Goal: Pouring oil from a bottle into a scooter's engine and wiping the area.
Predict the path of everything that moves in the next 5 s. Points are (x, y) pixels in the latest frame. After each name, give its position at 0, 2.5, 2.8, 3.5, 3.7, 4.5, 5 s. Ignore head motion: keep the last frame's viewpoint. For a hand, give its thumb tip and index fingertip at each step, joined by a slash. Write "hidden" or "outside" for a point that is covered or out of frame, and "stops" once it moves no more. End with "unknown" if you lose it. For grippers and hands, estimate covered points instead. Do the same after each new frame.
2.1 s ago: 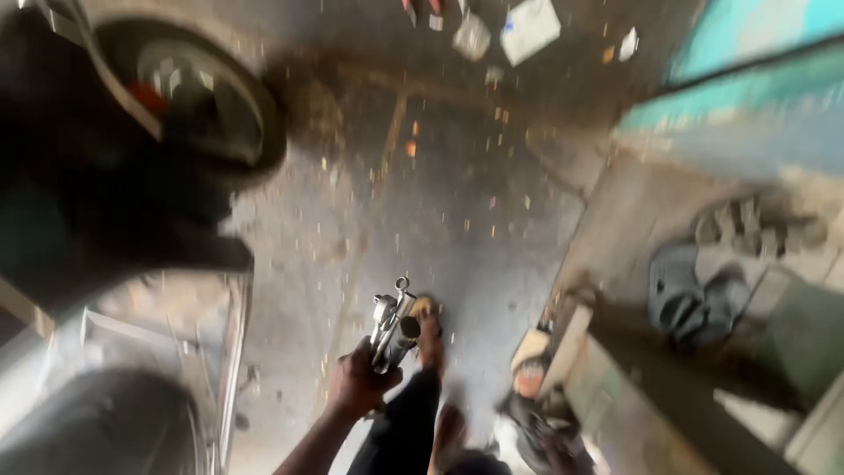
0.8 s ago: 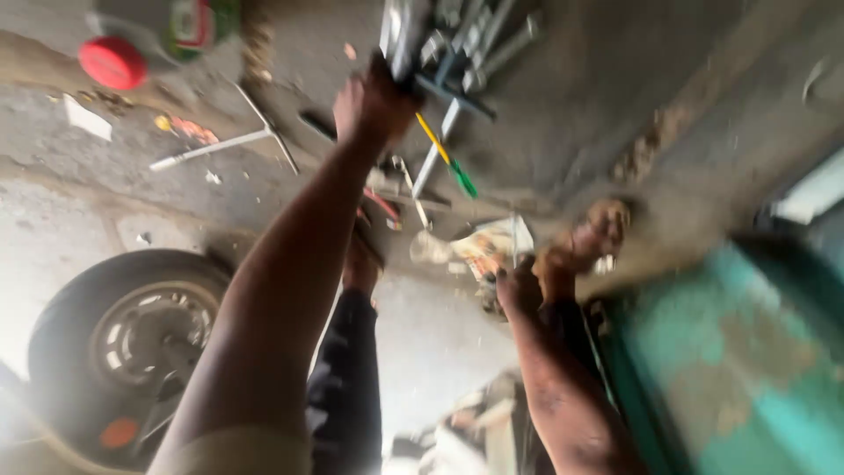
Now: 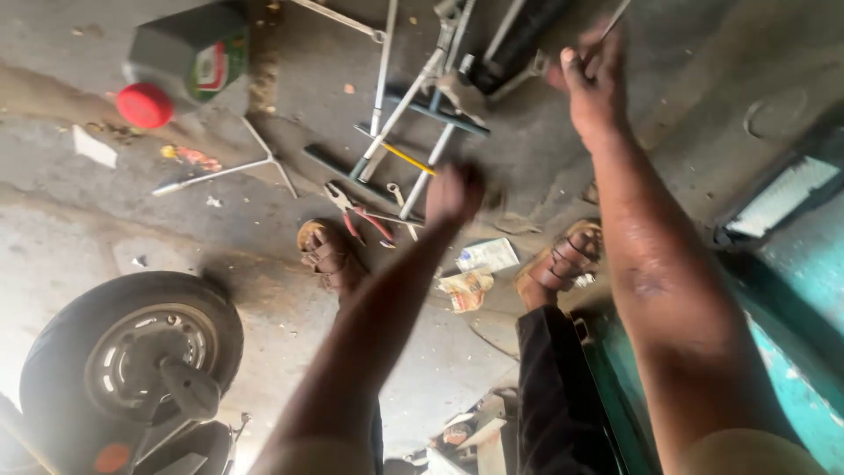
red-handled pliers: (356, 212) (356, 212) (356, 212) (356, 212) (355, 204) (350, 165) (309, 175)
silver T-handle socket wrench: (224, 173) (224, 173) (224, 173) (241, 176) (355, 186) outside outside
green and yellow screwdriver: (409, 158) (599, 12) stops
silver combination spanner: (402, 208) (447, 153) (488, 102) (560, 54) (560, 54) (560, 54) hidden
dirty grey rag: hidden hidden hidden hidden hidden (479, 221) (702, 445)
left hand: (477, 169)/(475, 172) (445, 175)/(431, 161) (467, 157)/(469, 148) (275, 175)/(270, 163) (389, 206)/(386, 180) (435, 208)/(440, 201) unknown

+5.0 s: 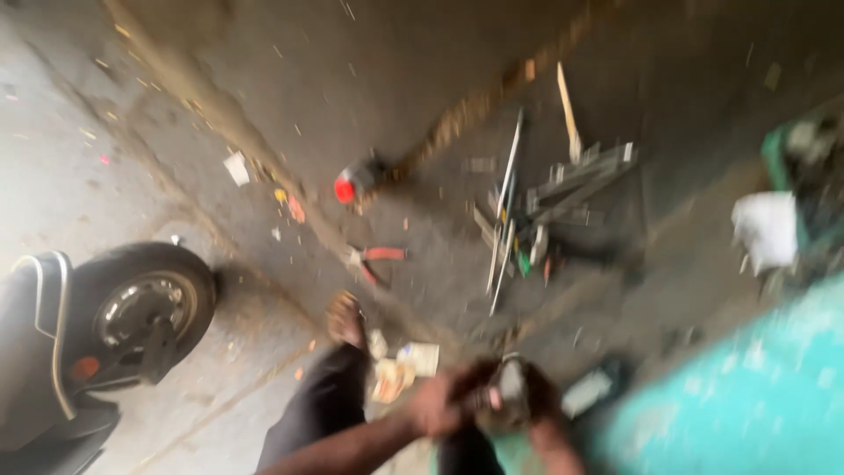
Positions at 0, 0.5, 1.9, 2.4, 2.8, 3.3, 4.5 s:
small grey oil bottle: hidden hidden outside outside outside outside (379, 22)
dirty grey rag: (505, 392) (458, 300) (488, 197) (512, 165) (519, 147) (464, 44) (464, 44)
left hand: (491, 390)/(495, 358) (392, 165)/(394, 171) outside outside outside outside (363, 43)/(362, 28)

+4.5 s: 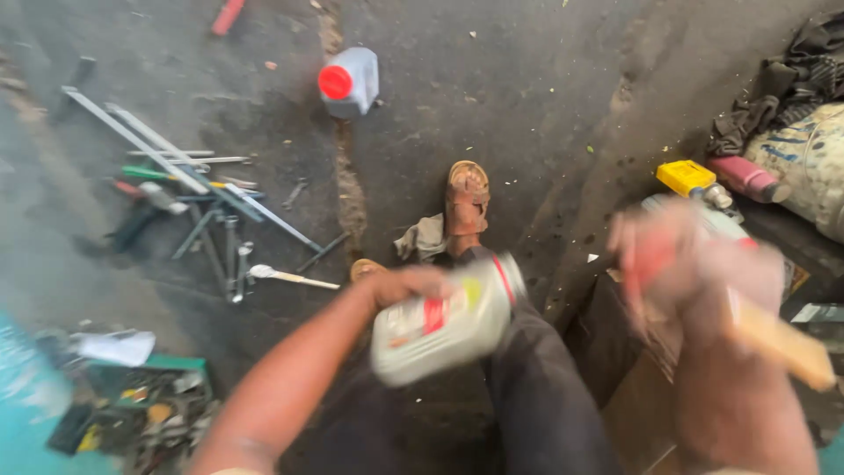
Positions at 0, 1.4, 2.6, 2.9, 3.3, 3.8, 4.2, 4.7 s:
large grey oil bottle with green label: (352, 79) (381, 109) (586, 180) (586, 194) (591, 162) (578, 157) (581, 179) (595, 183)
red screw cap: (335, 83) (354, 148) (640, 177) (644, 244) (614, 206) (565, 169) (579, 209) (615, 209)
small grey oil bottle: (442, 321) (465, 128) stops
red nozzle cap with long spout: (699, 297) (514, 106) stops
left hand: (442, 293)/(459, 282) (390, 160)/(338, 149) (665, 193)/(678, 166) (628, 261)/(683, 230) (608, 226)/(629, 189) (594, 150)/(562, 157) (562, 199)/(597, 207) (634, 217)/(609, 184)
right hand: (556, 246)/(569, 216) (397, 223)/(431, 191) (572, 227)/(626, 207) (590, 241)/(638, 216) (573, 217)/(632, 211) (577, 200)/(614, 205) (568, 226)/(619, 213) (589, 218)/(635, 228)

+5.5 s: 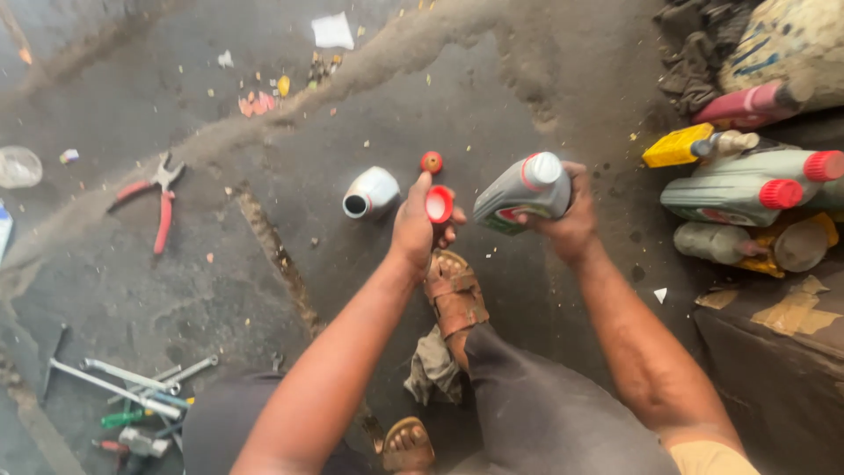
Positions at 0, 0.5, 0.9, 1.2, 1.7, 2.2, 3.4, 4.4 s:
large grey oil bottle with green label: (525, 193) (540, 198) (489, 207) (476, 195) (486, 197) (488, 194) (475, 203) (489, 192)
red screw cap: (438, 205) (434, 217) (408, 215) stops
left hand: (425, 173)/(451, 195) (447, 212)/(441, 214) (478, 235)/(454, 185) (492, 226)/(482, 180) (491, 220)/(480, 176) (490, 217)/(478, 175) (498, 217)/(480, 174) (499, 211)/(481, 169)
right hand: (519, 220)/(553, 170) (561, 213)/(576, 176) (508, 226)/(513, 182) (495, 220)/(499, 176) (474, 210)/(486, 194) (470, 212)/(487, 197) (501, 208)/(475, 202) (516, 194)/(505, 181)

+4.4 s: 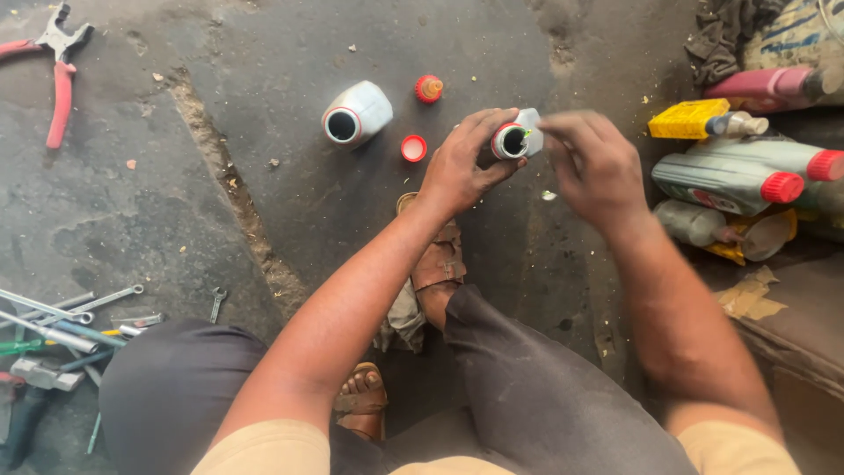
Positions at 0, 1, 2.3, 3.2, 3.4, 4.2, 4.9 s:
large grey oil bottle with green label: (516, 139) (507, 144) (511, 139) (492, 152) (454, 150) (400, 149) (409, 151)
left hand: (522, 164)/(513, 109) (509, 174)/(502, 118) (492, 169)/(474, 162) (403, 217)/(397, 201) (364, 197)/(325, 160) (358, 151)/(309, 116) (356, 149)/(306, 114)
right hand: (552, 147)/(544, 129) (517, 181)/(538, 111) (486, 160)/(537, 120) (475, 172)/(512, 121) (447, 176)/(461, 113) (406, 170)/(380, 113) (416, 169)/(385, 111)

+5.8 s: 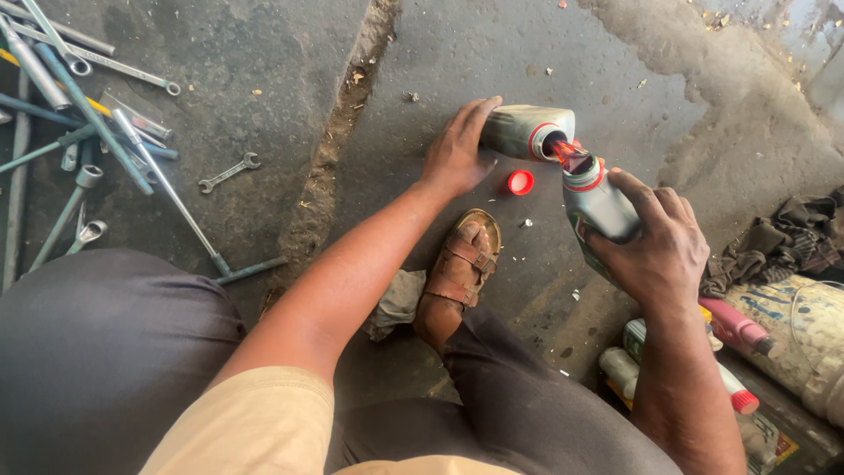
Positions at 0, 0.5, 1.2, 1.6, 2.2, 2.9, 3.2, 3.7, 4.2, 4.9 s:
left hand: (492, 160)/(495, 97) (444, 151)/(465, 92) (442, 146)/(465, 93) (447, 145)/(474, 92) (444, 148)/(470, 94) (475, 164)/(479, 101) stops

